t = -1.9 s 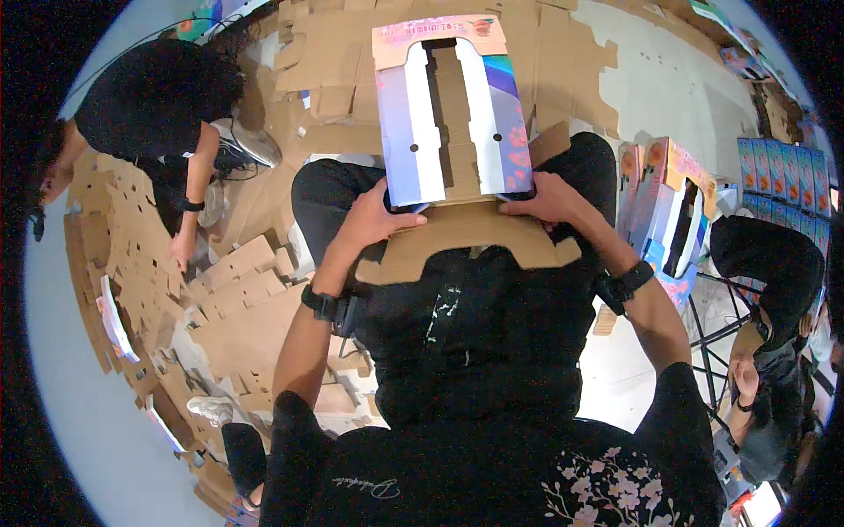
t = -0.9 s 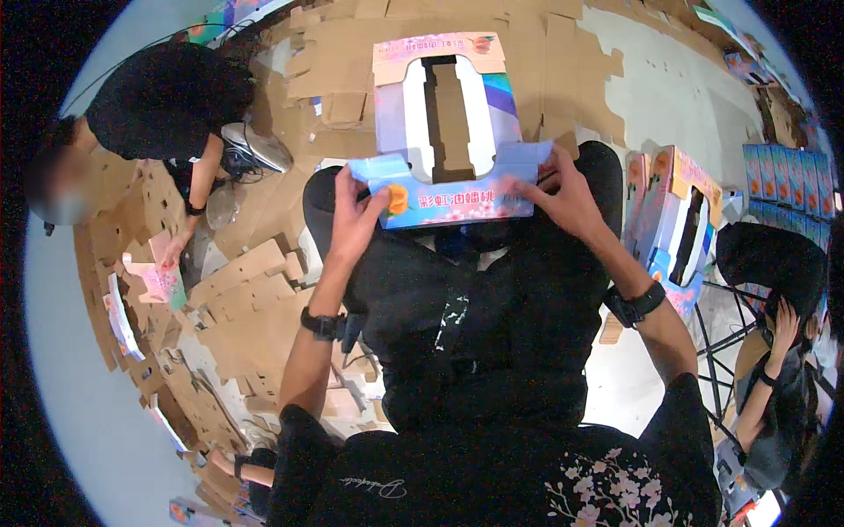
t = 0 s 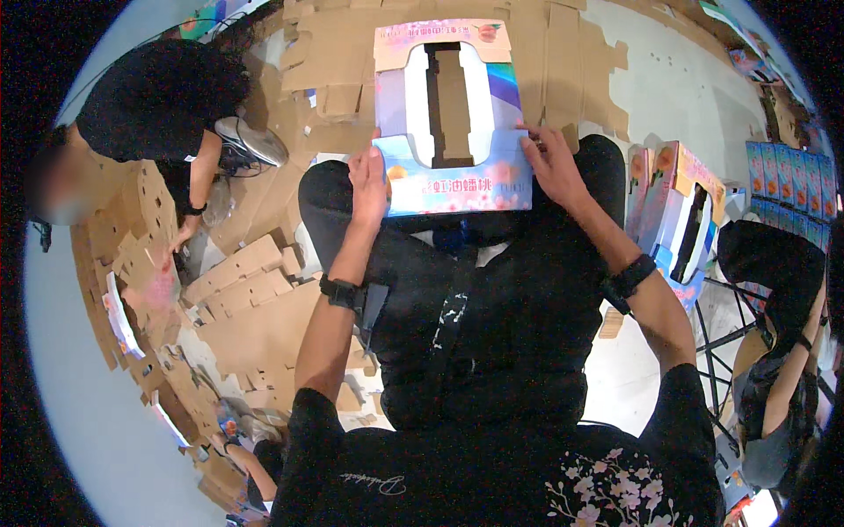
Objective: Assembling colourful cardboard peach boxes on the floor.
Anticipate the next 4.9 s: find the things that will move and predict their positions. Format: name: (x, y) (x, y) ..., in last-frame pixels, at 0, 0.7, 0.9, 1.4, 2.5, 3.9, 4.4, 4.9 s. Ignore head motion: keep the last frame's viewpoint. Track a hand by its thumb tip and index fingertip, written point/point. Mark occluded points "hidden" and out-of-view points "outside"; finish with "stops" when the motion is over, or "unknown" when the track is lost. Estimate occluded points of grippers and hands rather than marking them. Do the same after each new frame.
colourful cardboard peach box: (451, 121) (451, 124) (452, 123) (451, 123) (703, 198) (677, 227) stops
colourful cardboard peach box: hidden hidden hidden hidden (441, 80) (428, 47) (409, 119) (492, 212)
left hand: (373, 150)/(375, 135) (375, 150)/(375, 136) (379, 150)/(379, 136) (382, 142)/(382, 141) (406, 184)/(392, 153) (396, 231)/(400, 214) (538, 174)/(550, 110) (501, 303)/(517, 275)
right hand: (527, 143)/(524, 125) (518, 143)/(519, 125) (515, 141)/(518, 124) (516, 140)/(520, 129) (723, 239)/(723, 233) (632, 92)/(614, 90) (445, 320)/(471, 294) (610, 283)/(637, 257)

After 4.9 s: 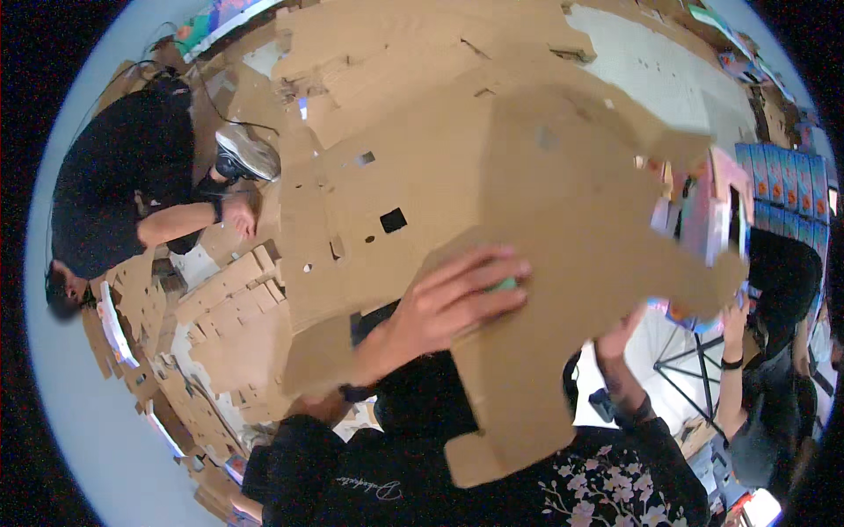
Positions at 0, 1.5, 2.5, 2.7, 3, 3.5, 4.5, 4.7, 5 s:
colourful cardboard peach box: (488, 224) (451, 234) (473, 256) (468, 249) (464, 243) (459, 223) (459, 221) (458, 218) (461, 193)
left hand: (498, 313)/(514, 285) (394, 367)/(376, 338) (405, 346)/(413, 302) (416, 355)/(427, 321) (382, 379)/(409, 337) (392, 285)/(358, 245) (375, 251)/(377, 221) (383, 256)/(376, 223) (402, 289)/(366, 229)
right hand: (603, 291)/(629, 265) (582, 268)/(608, 213) (575, 310)/(568, 253) (571, 338)/(547, 288) (564, 372)/(536, 315) (555, 256)/(563, 223) (543, 231)/(541, 203) (533, 240)/(533, 215) (565, 249)/(578, 181)

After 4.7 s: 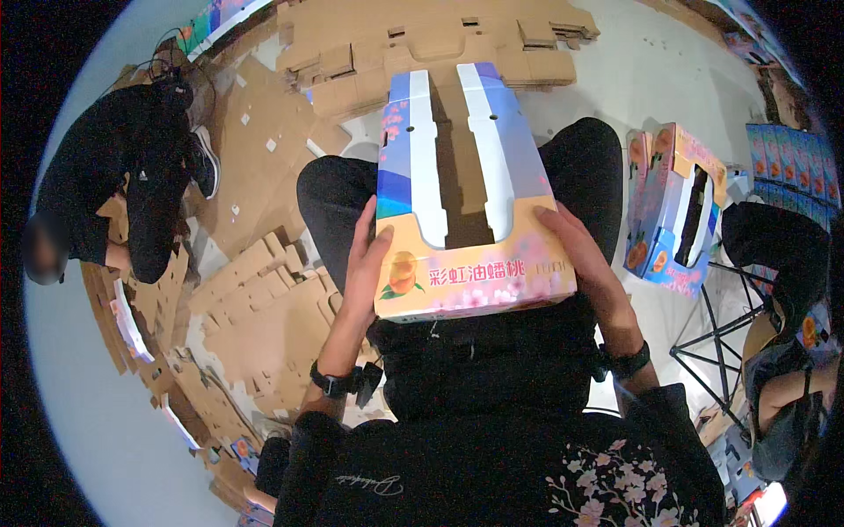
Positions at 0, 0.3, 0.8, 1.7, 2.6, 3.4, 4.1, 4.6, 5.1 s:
colourful cardboard peach box: (464, 195) (466, 166) (421, 192) (333, 78) (485, 147) (462, 163) (473, 155) (478, 106) (589, 41)
left hand: (386, 231)/(379, 200) (404, 262)/(367, 202) (255, 221)/(163, 141) (129, 138)/(155, 61) (327, 156)/(348, 112) (374, 242)/(390, 232) (391, 193)/(406, 138) (330, 230)/(362, 189) (359, 326)/(393, 317)
right hand: (539, 212)/(539, 188) (568, 214)/(579, 146) (615, 298)/(576, 252) (537, 234)/(538, 172) (564, 136)/(548, 116) (568, 225)/(544, 224) (552, 190)/(535, 129) (632, 201)/(611, 133) (650, 315)/(731, 241)

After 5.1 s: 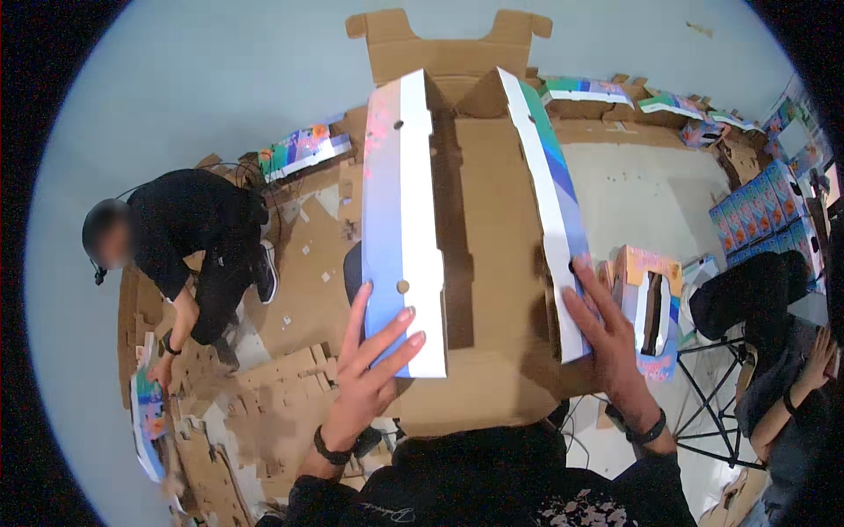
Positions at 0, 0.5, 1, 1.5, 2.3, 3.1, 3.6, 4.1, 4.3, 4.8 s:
colourful cardboard peach box: (485, 237) (454, 249) (439, 241) (499, 224) (400, 238) (445, 235) (464, 228) (497, 232) (470, 231) (425, 228)
left hand: (404, 350)/(421, 336) (396, 378)/(416, 366) (406, 395)/(424, 385) (450, 371)/(471, 362) (397, 398)/(403, 397) (401, 399)/(418, 400) (412, 391)/(423, 389) (411, 400)/(415, 400) (407, 394)/(415, 390) (414, 387)/(412, 369)
right hand: (552, 352)/(564, 293) (537, 366)/(532, 318) (527, 361)/(521, 333) (557, 349)/(565, 319) (514, 354)/(506, 324) (544, 364)/(541, 341) (554, 378)/(566, 351) (564, 421)/(570, 395) (540, 406)/(541, 374) (481, 195)/(481, 151)

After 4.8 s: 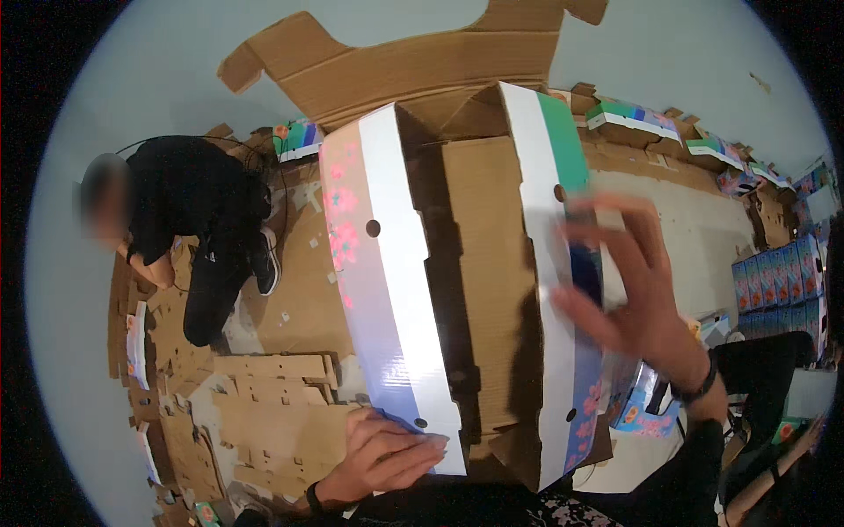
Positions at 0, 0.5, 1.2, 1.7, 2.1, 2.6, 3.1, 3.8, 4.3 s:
colourful cardboard peach box: (468, 283) (473, 287) (475, 304) (479, 298) (478, 299) (481, 284) (479, 282) (480, 293) (470, 306)
left hand: (433, 460)/(436, 449) (436, 446)/(415, 354) (449, 190)/(420, 143) (422, 157)/(331, 127) (407, 164)/(376, 124) (365, 231)/(332, 192) (337, 297)/(316, 217) (349, 273)/(326, 233) (381, 493)/(331, 393)
right hand: (561, 291)/(577, 237) (479, 138)/(496, 96) (481, 161)/(500, 126) (525, 129)/(580, 84) (544, 147)/(557, 116) (613, 247)/(617, 180) (626, 229)/(626, 195) (606, 260)/(634, 203) (603, 432)/(623, 363)

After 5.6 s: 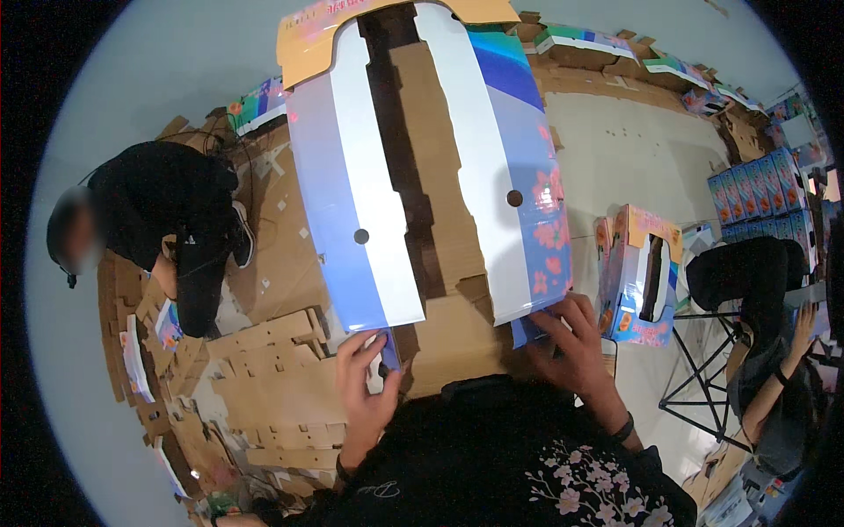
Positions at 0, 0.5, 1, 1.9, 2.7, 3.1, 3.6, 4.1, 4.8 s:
colourful cardboard peach box: (429, 178) (429, 174) (428, 165) (427, 153) (434, 202) (449, 182) (450, 176) (445, 179) (465, 220)
left hand: (398, 369)/(380, 339) (399, 347)/(299, 293) (397, 337)/(332, 255) (364, 294)/(348, 241) (372, 380)/(397, 332) (392, 359)/(348, 301) (363, 300)/(330, 255) (336, 281)/(338, 246) (312, 267)/(303, 225)
right hand: (535, 345)/(533, 307) (528, 323)/(570, 266) (534, 306)/(557, 212) (551, 256)/(547, 203) (592, 342)/(560, 296) (588, 302)/(583, 293) (587, 263)/(597, 223) (597, 253)/(590, 220) (632, 207)/(625, 172)

